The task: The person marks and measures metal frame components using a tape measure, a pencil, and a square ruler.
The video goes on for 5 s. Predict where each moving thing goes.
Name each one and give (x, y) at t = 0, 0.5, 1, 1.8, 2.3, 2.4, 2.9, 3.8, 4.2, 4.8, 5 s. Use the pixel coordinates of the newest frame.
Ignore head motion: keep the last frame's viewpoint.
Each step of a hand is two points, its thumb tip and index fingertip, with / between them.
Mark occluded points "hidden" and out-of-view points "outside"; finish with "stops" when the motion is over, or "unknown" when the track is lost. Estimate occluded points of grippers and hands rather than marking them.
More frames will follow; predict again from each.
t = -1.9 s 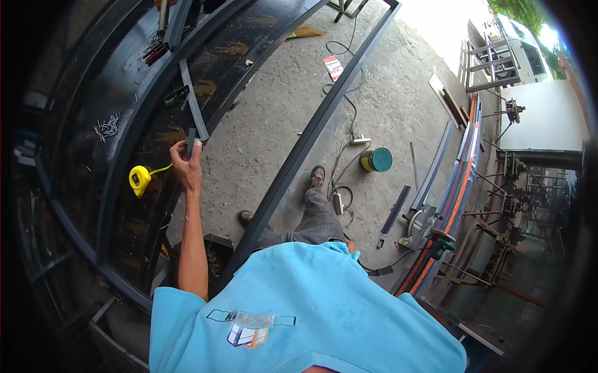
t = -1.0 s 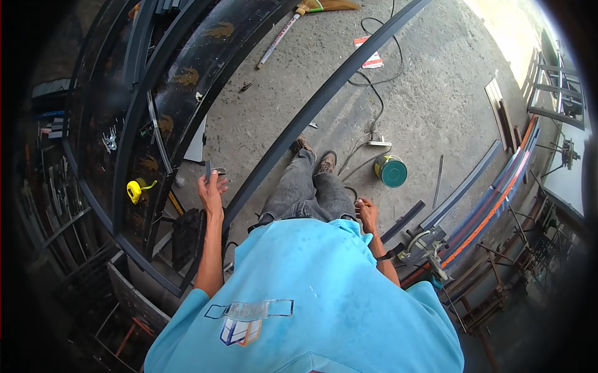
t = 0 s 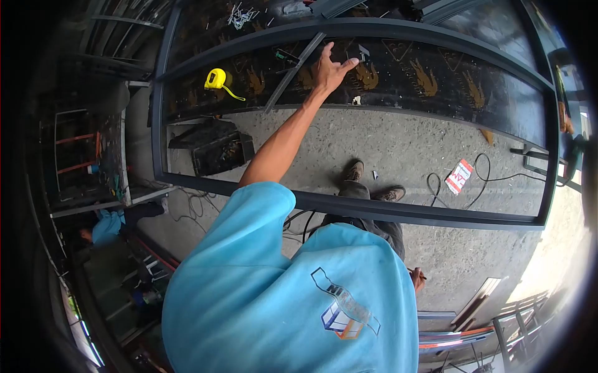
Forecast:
yellow tape measure: (215, 79) (219, 76) (312, 179) (373, 254) (348, 233) (348, 231) (352, 227) (367, 209) (240, 222) (218, 249) (216, 246)
yellow pencil: (418, 274) (425, 286) (406, 218) hidden hidden hidden hidden hidden hidden hidden hidden
left hand: (350, 61)/(336, 52) (233, 75)/(220, 72) (296, 150)/(315, 155) (368, 226)/(363, 221) (364, 216)/(373, 203) (365, 213)/(372, 201) (369, 211)/(377, 200) (375, 215)/(385, 201) (257, 212)/(257, 208) (224, 235)/(229, 230) (217, 234)/(222, 228)
right hand: (419, 267)/(417, 267) (420, 280)/(421, 276) (396, 215)/(389, 212) (541, 218)/(540, 215) (542, 222)/(543, 211) (542, 225)/(542, 211) (545, 218)/(544, 211) (545, 216)/(544, 212) (511, 213)/(515, 198) (360, 214)/(370, 192) (402, 196)/(398, 174)

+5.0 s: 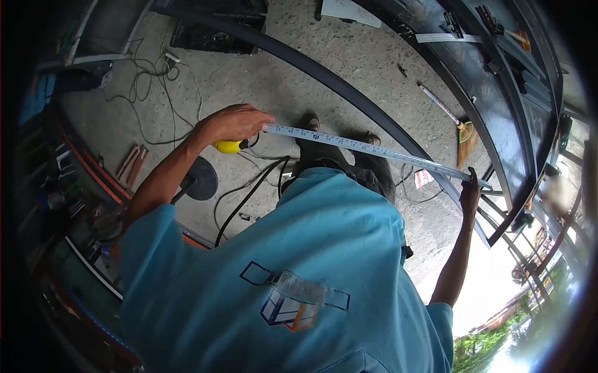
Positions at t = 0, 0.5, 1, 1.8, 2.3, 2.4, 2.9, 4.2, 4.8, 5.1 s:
yellow tape measure: (229, 145) (263, 72) (308, 70) (393, 94) (406, 101) (410, 103) (418, 108) (251, 72) (271, 83) (274, 84)
left hand: (262, 127)/(268, 121) (269, 56)/(257, 59) (274, 47)/(266, 49) (251, 42)/(246, 43) (255, 43)/(245, 41) (262, 45)/(251, 42) (264, 46)/(254, 43) (283, 49)/(274, 51) (284, 54)/(278, 54) (282, 55)/(280, 54)
right hand: (463, 181)/(470, 165) (486, 202)/(485, 196) (472, 209)/(470, 203) (453, 208)/(462, 206) (459, 207)/(457, 208) (457, 207)/(455, 208) (461, 208)/(459, 208) stops

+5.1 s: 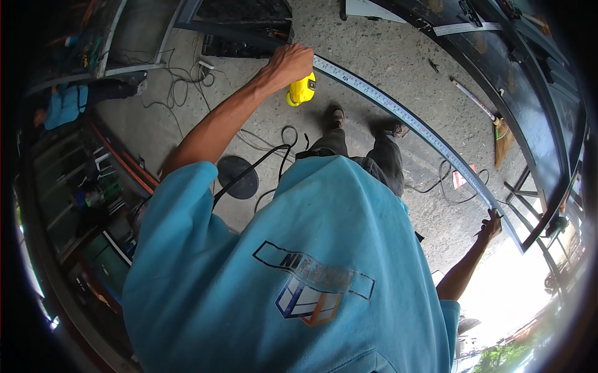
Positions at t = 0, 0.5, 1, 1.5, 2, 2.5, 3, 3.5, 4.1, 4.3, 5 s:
yellow tape measure: (301, 89) (304, 88) (258, 144) (382, 138) (399, 162) (446, 131) (457, 164) (460, 168) (461, 166) (461, 167) (374, 42)
yellow pencil: (495, 218) (485, 227) (461, 206) hidden hidden hidden hidden hidden hidden hidden (397, 25)
left hand: (304, 61)/(302, 60) (301, 70)/(301, 65) (300, 132)/(292, 134) (402, 98)/(402, 106) (285, 40)/(296, 45) (185, 19)/(182, 22) (177, 25)/(176, 26) (176, 26)/(175, 27) (175, 28)/(174, 28) (175, 28)/(175, 28) (365, 2)/(369, 14)
right hand: (496, 208)/(491, 209) (499, 208)/(495, 207) (483, 188)/(479, 187) (408, 115)/(384, 105) (399, 149)/(393, 152) (451, 170)/(451, 177) (447, 168)/(446, 176) (450, 165)/(450, 169) (451, 162)/(451, 166) (451, 162)/(451, 168) (386, 12)/(387, 24)

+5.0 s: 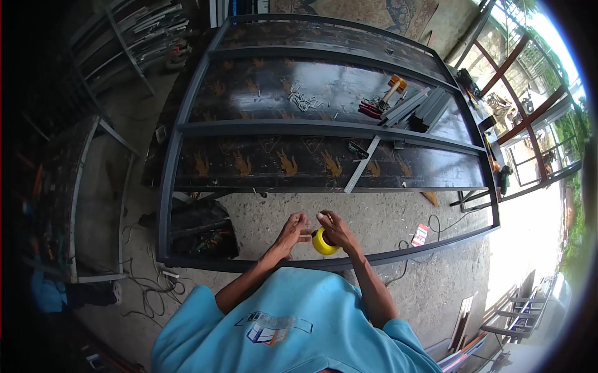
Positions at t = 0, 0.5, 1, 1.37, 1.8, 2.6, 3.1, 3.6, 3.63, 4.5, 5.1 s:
yellow tape measure: (324, 242) (305, 174) (293, 144) (293, 144) (293, 144) (293, 144) (293, 144) (293, 144) (293, 144) (332, 168) (430, 286)
yellow pencil: (328, 218) hidden hidden hidden (392, 240) (398, 180) (374, 256) (380, 250) (383, 250) (431, 264) (427, 271)
left hand: (305, 217)/(306, 218) (283, 259)/(282, 254) outside outside/(470, 362) (472, 366)/(467, 358) (236, 172)/(248, 167) (143, 143)/(157, 129) (171, 38)/(182, 22) (181, 33)/(192, 19) (331, 178)/(311, 163) (422, 269)/(412, 258)
right hand: (320, 217)/(320, 218) (310, 154)/(308, 161) (355, 185)/(348, 187) (430, 228)/(420, 229) (394, 218)/(382, 222) (381, 175)/(378, 169) (363, 260)/(363, 256) (371, 248)/(370, 245) (374, 247)/(373, 245) (426, 261)/(422, 262) (425, 270)/(414, 281)

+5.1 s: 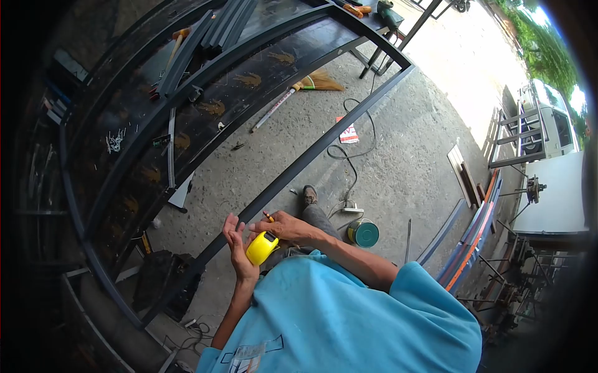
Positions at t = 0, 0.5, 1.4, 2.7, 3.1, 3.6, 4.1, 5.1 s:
yellow tape measure: (262, 247) (326, 197) (328, 164) stops
yellow pencil: (269, 217) (347, 154) (363, 135) (348, 155) (348, 148) stops
left hand: (234, 234)/(238, 215) (316, 183)/(324, 182) (314, 151)/(305, 161) stops
right hand: (255, 224)/(262, 239) (351, 160)/(343, 152) (350, 132)/(345, 133) (340, 148)/(337, 143) (340, 143)/(337, 140) stops

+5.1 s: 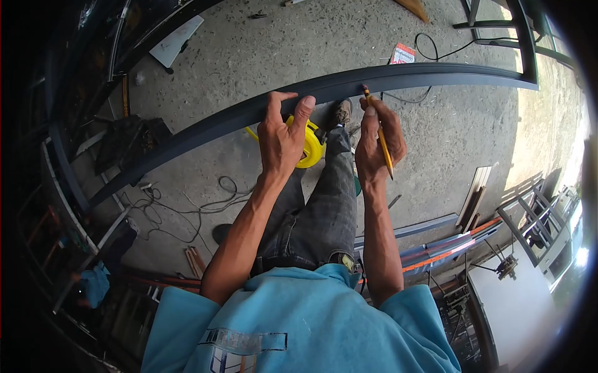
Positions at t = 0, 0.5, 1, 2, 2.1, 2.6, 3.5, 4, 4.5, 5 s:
yellow pencil: (379, 133) (398, 136) (389, 129) (387, 129) (391, 134) (389, 138) (372, 138) (374, 138) (371, 131) (366, 146)
right hand: (369, 111)/(371, 101) (387, 116)/(386, 105) (378, 108)/(377, 97) (378, 109)/(376, 98) (378, 112)/(377, 101) (379, 114)/(380, 103) (360, 114)/(358, 106) (362, 116)/(359, 108) (356, 113)/(356, 104) (353, 124)/(356, 114)

